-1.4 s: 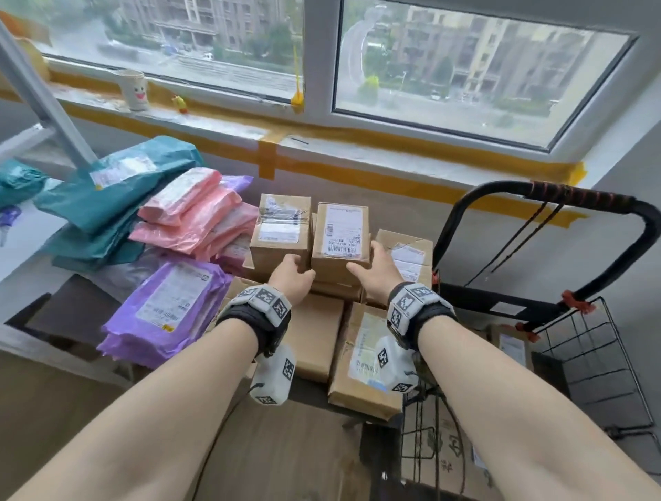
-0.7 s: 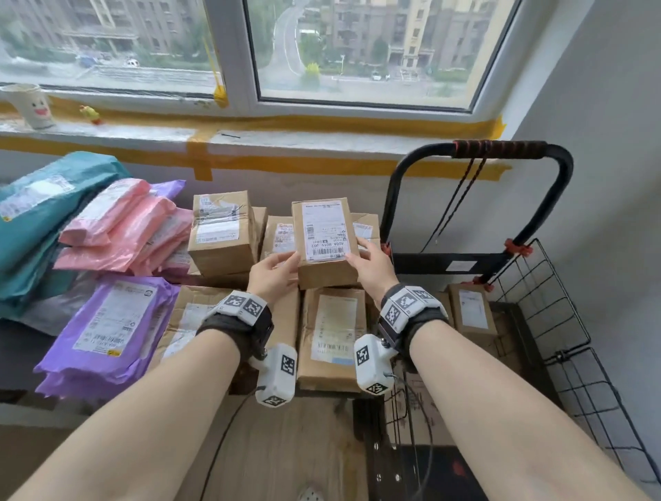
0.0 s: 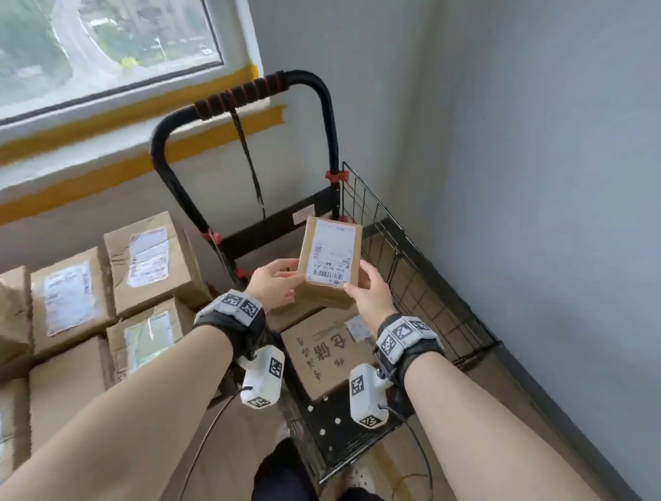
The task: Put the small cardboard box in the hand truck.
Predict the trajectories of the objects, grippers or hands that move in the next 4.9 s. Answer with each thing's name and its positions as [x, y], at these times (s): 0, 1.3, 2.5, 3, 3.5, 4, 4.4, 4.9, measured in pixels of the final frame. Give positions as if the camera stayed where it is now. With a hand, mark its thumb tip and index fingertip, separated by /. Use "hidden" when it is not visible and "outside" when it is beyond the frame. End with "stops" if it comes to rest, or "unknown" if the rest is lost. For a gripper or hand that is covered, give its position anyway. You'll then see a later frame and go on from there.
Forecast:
small cardboard box with white label: [329, 260] [400, 367] [404, 365] stops
small cardboard box with torn label: [12, 315] [12, 315] [12, 315] [12, 315] [12, 315] [12, 315] [13, 307] [41, 296]
left hand: [308, 274]/[303, 263] [371, 349]/[382, 347] [371, 339]/[378, 340] [360, 301]/[365, 304] [206, 330]/[222, 318] outside outside outside
right hand: [345, 284]/[355, 260] [385, 368]/[414, 380] [392, 368]/[403, 369] [375, 326]/[369, 329] [267, 336]/[267, 317] outside outside outside

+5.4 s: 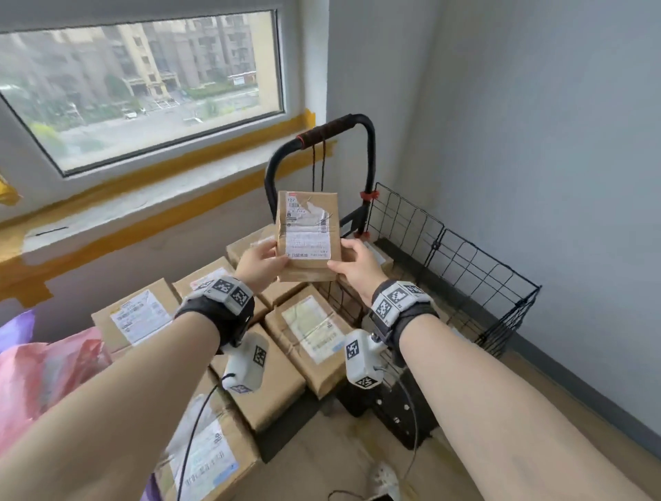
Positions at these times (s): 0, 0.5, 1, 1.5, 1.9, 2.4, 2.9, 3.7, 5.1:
small cardboard box with torn label: [308, 234] [417, 235] [433, 289] [431, 337] [432, 368] [424, 380] stops
left hand: [288, 258]/[286, 245] [406, 239]/[397, 226] [418, 288]/[420, 272] [415, 329]/[421, 317] [417, 357]/[421, 348] [413, 372]/[410, 364] [416, 365]/[414, 362] [421, 278]/[417, 280] [313, 356]/[299, 344]
right hand: [325, 265]/[335, 245] [430, 255]/[439, 240] [438, 305]/[451, 293] [433, 348]/[448, 342] [434, 370]/[452, 374] [432, 384]/[447, 382] [429, 383]/[442, 384] [449, 294]/[442, 292] [351, 345]/[344, 317]

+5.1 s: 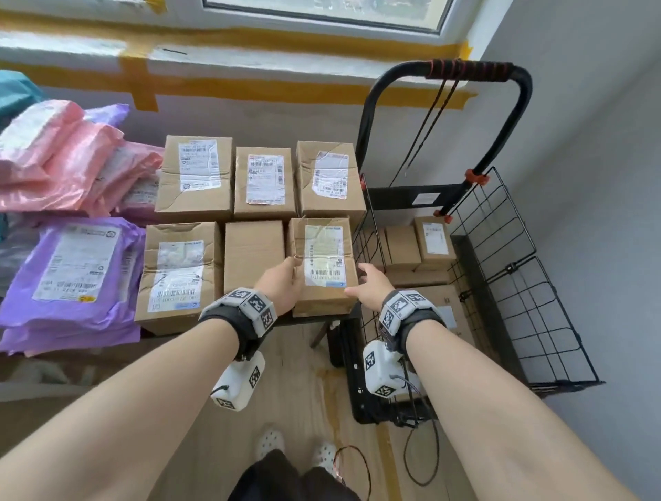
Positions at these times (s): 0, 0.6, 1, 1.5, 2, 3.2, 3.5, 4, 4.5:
cardboard box with yellowish label: [323, 263] [336, 270] [435, 253] [476, 268] [450, 291] stops
left hand: [302, 274]/[300, 258] [323, 309]/[307, 277] [435, 301]/[409, 275] [470, 298]/[455, 281] [440, 307]/[431, 297] [447, 294]/[442, 283] [419, 308]/[412, 290] [273, 327]/[268, 302] [243, 288]/[225, 267]
right hand: [344, 291]/[357, 265] [366, 310]/[366, 275] [476, 293]/[470, 254] [504, 299]/[504, 273] [471, 310]/[472, 295] [492, 292]/[478, 278] [472, 297]/[452, 282] [348, 295]/[328, 281] [272, 283]/[283, 256]

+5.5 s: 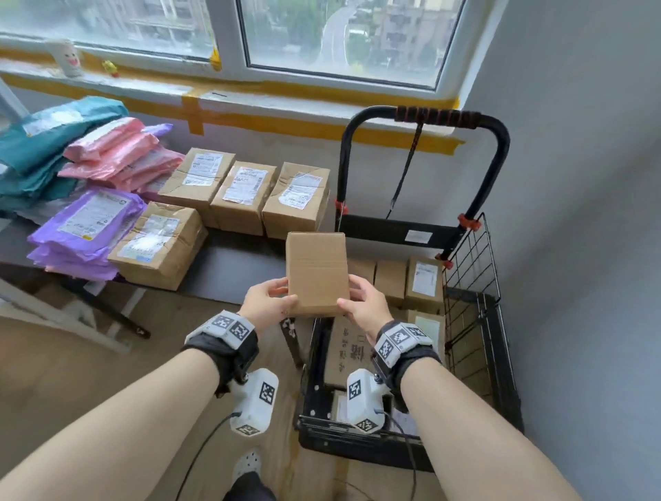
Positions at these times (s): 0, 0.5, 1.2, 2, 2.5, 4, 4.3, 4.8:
plain cardboard box: [317, 273] [399, 308] [385, 319] stops
left hand: [296, 300]/[291, 280] [396, 321]/[380, 310] [372, 333]/[365, 320] [401, 368]/[399, 370] [409, 360]/[398, 350] [170, 302]/[176, 291] [106, 271]/[114, 259] [123, 260]/[122, 259]
right hand: [338, 301]/[342, 276] [419, 335]/[426, 314] [399, 334]/[403, 322] [423, 358]/[445, 346] [431, 356]/[446, 343] [231, 293]/[243, 286] [167, 270]/[183, 265] [156, 261]/[184, 253]

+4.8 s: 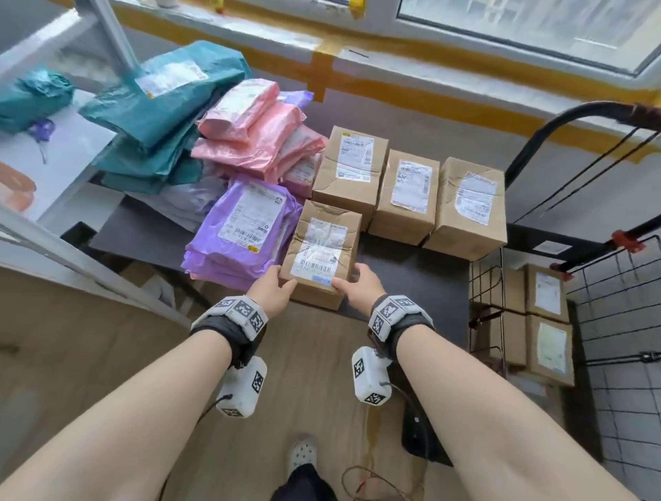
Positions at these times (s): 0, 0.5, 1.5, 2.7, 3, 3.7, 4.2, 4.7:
taped cardboard box with blue-striped label: [321, 253] [367, 265] [586, 354] [480, 331] [467, 330] [471, 327] [469, 323] [469, 323]
left hand: [294, 279]/[281, 271] [341, 290]/[331, 279] [585, 393]/[559, 368] [492, 341]/[475, 337] [473, 352]/[462, 340] [490, 345]/[473, 334] [539, 287]/[521, 279] [461, 240]/[432, 238]
right hand: [329, 282]/[347, 268] [385, 307]/[396, 283] [641, 413]/[629, 375] [509, 361]/[500, 337] [496, 356]/[491, 335] [512, 350]/[502, 338] [556, 295]/[542, 287] [500, 232]/[499, 223]

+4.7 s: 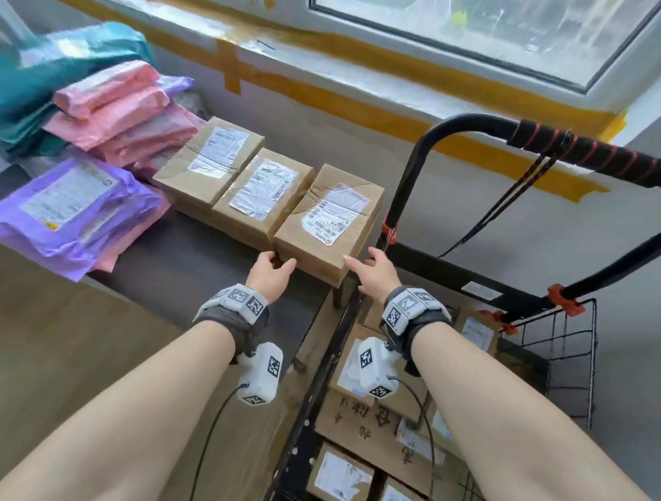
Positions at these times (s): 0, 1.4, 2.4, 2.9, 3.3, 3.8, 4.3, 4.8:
larger cardboard box with wrinkled label: [330, 222] [448, 397] [440, 467] [434, 498] [429, 491] [428, 481] [447, 500] hidden
left hand: [293, 257]/[274, 250] [396, 426]/[384, 390] [417, 431]/[423, 420] [414, 456]/[428, 454] [404, 447]/[420, 449] [411, 442]/[424, 438] [432, 419]/[437, 418] [318, 384]/[342, 367]
right hand: [343, 256]/[368, 247] [470, 475]/[473, 437] [410, 494]/[446, 497] outside outside outside [445, 496]/[456, 484] [390, 458]/[398, 421]

